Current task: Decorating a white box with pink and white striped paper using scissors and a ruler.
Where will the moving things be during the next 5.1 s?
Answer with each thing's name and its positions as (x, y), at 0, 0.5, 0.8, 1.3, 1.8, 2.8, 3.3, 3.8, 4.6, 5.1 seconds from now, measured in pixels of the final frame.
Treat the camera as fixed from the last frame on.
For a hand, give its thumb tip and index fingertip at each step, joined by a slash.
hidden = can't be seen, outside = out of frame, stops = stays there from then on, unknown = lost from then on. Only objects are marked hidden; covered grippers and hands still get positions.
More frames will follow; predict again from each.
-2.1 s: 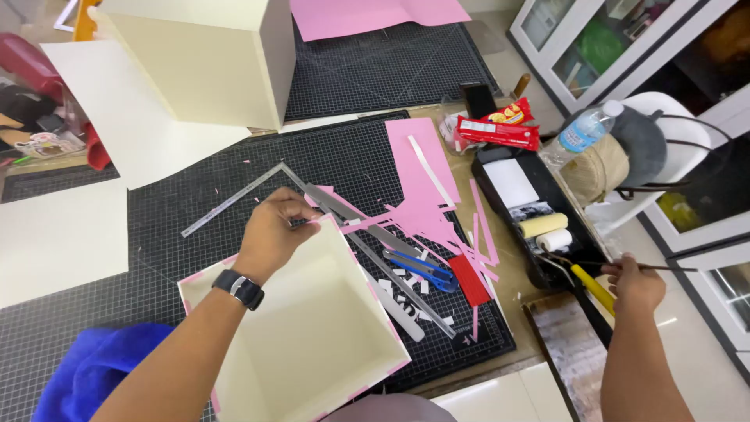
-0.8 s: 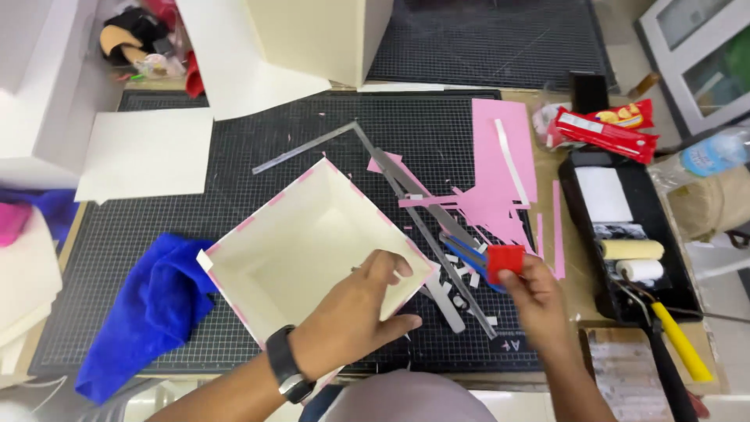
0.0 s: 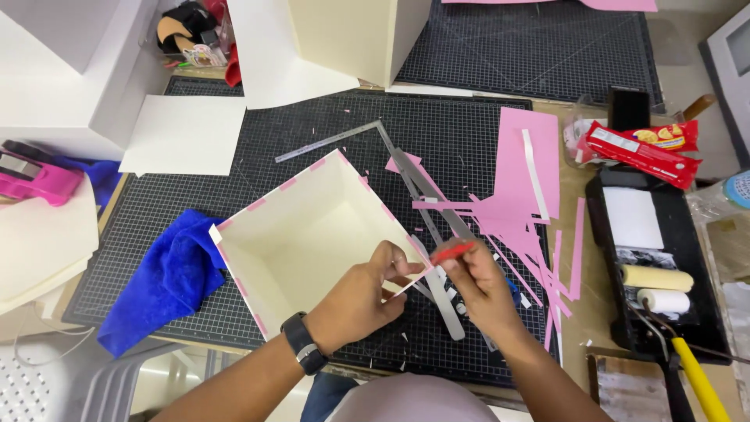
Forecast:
pink and white striped box: (319, 249) (322, 247) (314, 246) (293, 232) (293, 232) (315, 225) (316, 223) (335, 216) (305, 221) (305, 221)
red plastic scraper: (454, 251) (464, 257) (479, 262) (513, 282) (510, 289) (504, 308) stops
blue cloth: (168, 279) (168, 279) (168, 279) (168, 279) (187, 251) (93, 283) (93, 283) (93, 283) (148, 256) (184, 243)
left hand: (405, 299)/(399, 273) (406, 299)/(401, 270) (391, 302)/(389, 278) (129, 239)/(109, 228) (182, 262)/(178, 280) (215, 337)/(226, 329) (237, 313)/(235, 321) (265, 326)/(233, 322) (173, 249)/(140, 220) (181, 256)/(180, 266)
right hand: (449, 260)/(442, 253) (456, 263)/(451, 258) (474, 271)/(473, 250) (523, 294)/(531, 266) (345, 175)/(338, 146) (409, 240)/(410, 225) (411, 240)/(411, 229) (414, 239)/(416, 223) (271, 304)/(275, 284) unknown

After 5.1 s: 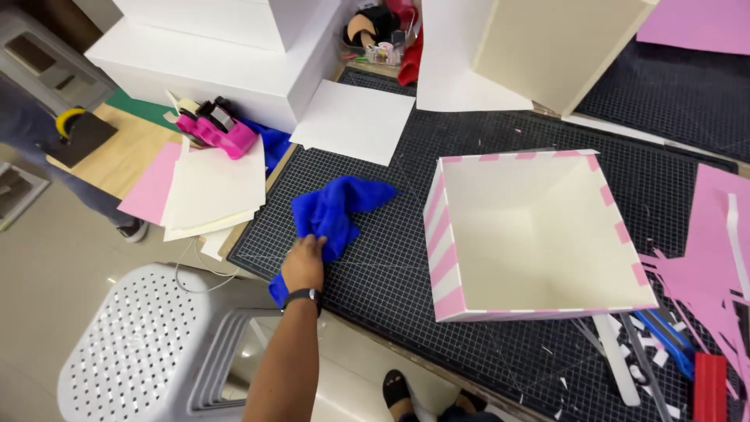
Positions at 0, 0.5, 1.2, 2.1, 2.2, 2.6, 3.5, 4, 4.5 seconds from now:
pink and white striped box: (537, 237) (537, 237) (538, 243) (511, 232) stops
white bone folder: (615, 356) (615, 356) (612, 341) (501, 377) (484, 372) (481, 365) (479, 367) (478, 368) (472, 363)
left hand: (325, 235)/(317, 244) (338, 195)/(315, 172) (478, 176)/(510, 132) (527, 300)/(576, 257) (524, 306)/(570, 253) stops

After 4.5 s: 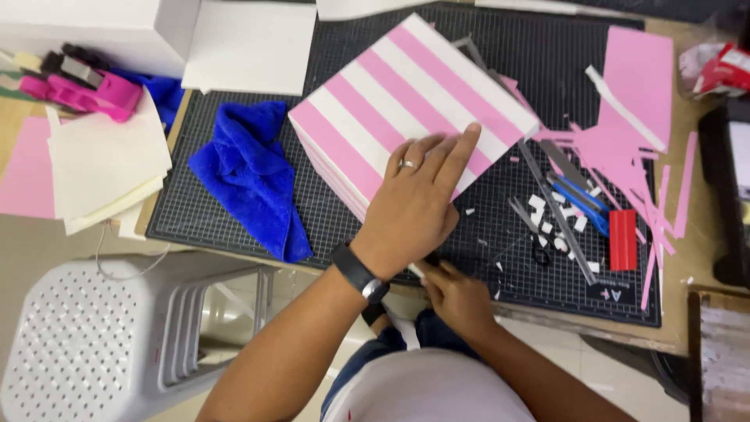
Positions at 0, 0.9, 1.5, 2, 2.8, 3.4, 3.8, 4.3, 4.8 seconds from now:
pink and white striped box: (410, 124) (415, 135) (416, 135) (389, 112) (389, 108) (422, 144) (426, 144) (395, 155) (390, 156)
white bone folder: (417, 271) (431, 260) (418, 264) (446, 252) (462, 251) (432, 290) (542, 275) (677, 257) (667, 282)
left hand: (444, 203)/(473, 134) (436, 204)/(475, 134) (428, 202)/(479, 133) (343, 82)/outside (347, 88)/outside (459, 202)/(500, 158) (466, 205)/(508, 161) (325, 220)/(413, 187) (449, 279)/(438, 247)
right hand: (430, 283)/(419, 260) (436, 271)/(428, 250) (428, 275)/(417, 262) (454, 266)/(457, 236) (465, 279)/(470, 247) (435, 294)/(430, 274) (444, 270)/(447, 270) (650, 273)/(683, 257) (541, 256)/(558, 250)

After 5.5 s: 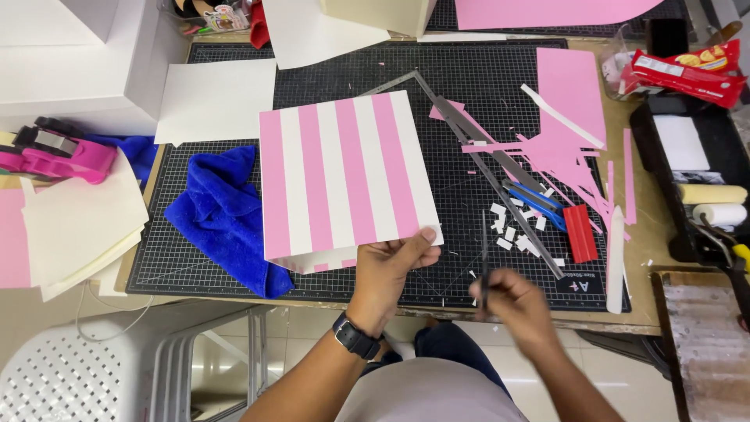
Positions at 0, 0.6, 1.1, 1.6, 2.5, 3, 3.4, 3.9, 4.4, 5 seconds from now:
small black-handled scissors: (484, 275) (462, 289) (460, 292) (461, 293) (500, 263) (497, 221) (494, 245) (473, 298) (466, 298) (466, 298)
left hand: (431, 236)/(432, 234) (436, 234)/(438, 230) (436, 235)/(439, 232) (436, 236)/(439, 230) (439, 236)/(438, 234) (444, 288)/(450, 272) (442, 232)/(447, 219) (437, 264)/(430, 254) (436, 236)/(438, 231) (438, 235)/(440, 235)
right hand: (478, 293)/(482, 288) (453, 319)/(451, 330) (453, 318)/(454, 334) (455, 319)/(456, 336) (475, 265)/(483, 252) (457, 238)/(486, 221) (461, 263)/(487, 247) (454, 319)/(451, 326) (450, 319)/(444, 330) (453, 314)/(455, 337)

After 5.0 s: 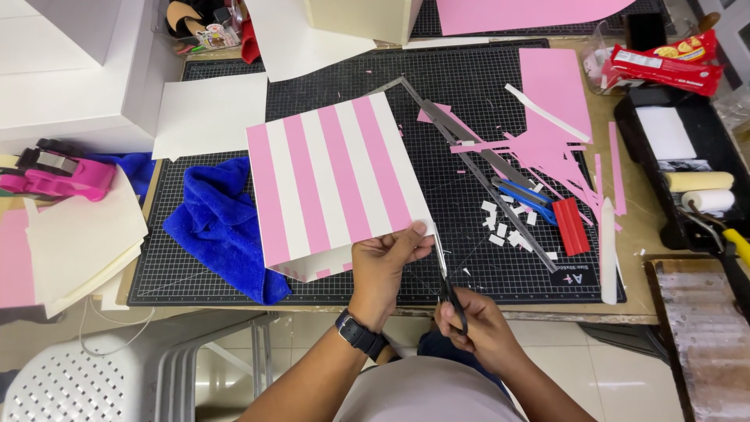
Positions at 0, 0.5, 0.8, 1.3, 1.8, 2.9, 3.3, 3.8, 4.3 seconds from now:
pink and white striped box: (336, 186) (337, 187) (339, 184) (340, 181) (337, 181) (342, 184) (330, 206) (398, 220) (398, 228)
small black-handled scissors: (448, 285) (472, 268) (475, 222) (477, 223) (474, 227) (463, 247) (548, 220) (563, 220) (556, 220)
left hand: (422, 228)/(425, 229) (422, 229)/(425, 224) (431, 269)/(436, 263) (427, 222)/(425, 217) (410, 236)/(420, 214) (416, 216)/(426, 209) (365, 118)/(395, 109) (415, 129)/(430, 121) (410, 130)/(427, 130)
right hand: (442, 306)/(446, 328) (456, 290)/(452, 304) (451, 239)/(481, 223) (433, 225)/(475, 206) (441, 227)/(475, 209) (441, 233)/(468, 218) (536, 236)/(572, 219) (549, 245)/(594, 220) (558, 248)/(587, 222)

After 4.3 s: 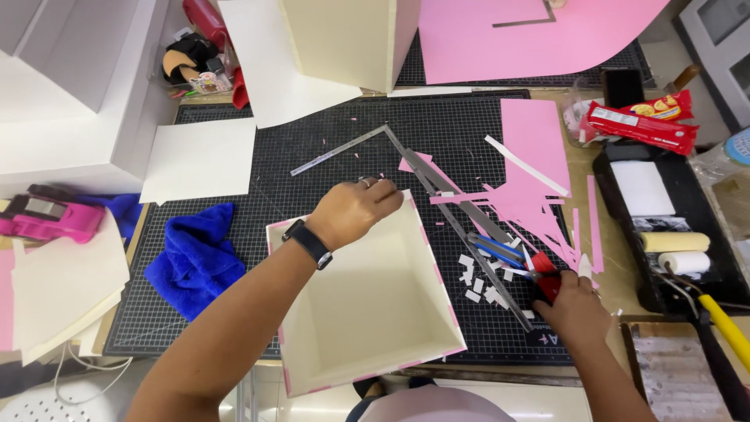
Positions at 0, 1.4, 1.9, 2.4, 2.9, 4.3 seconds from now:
pink and white striped box: (366, 293) (330, 219) (351, 237) (351, 237) (349, 239) (350, 243)
small black-handled scissors: (534, 274) (521, 281) (456, 348) (438, 350) (438, 350) (474, 318)
left hand: (380, 196)/(396, 197) (368, 251)/(409, 225) (408, 332)/(403, 318) (421, 288)/(429, 281) (422, 291)/(429, 283) (404, 343)/(412, 328)
right hand: (535, 305)/(564, 278) (517, 304)/(533, 299) (440, 375)/(444, 382) (425, 376)/(423, 379) (425, 374)/(427, 385) (447, 331)/(483, 318)

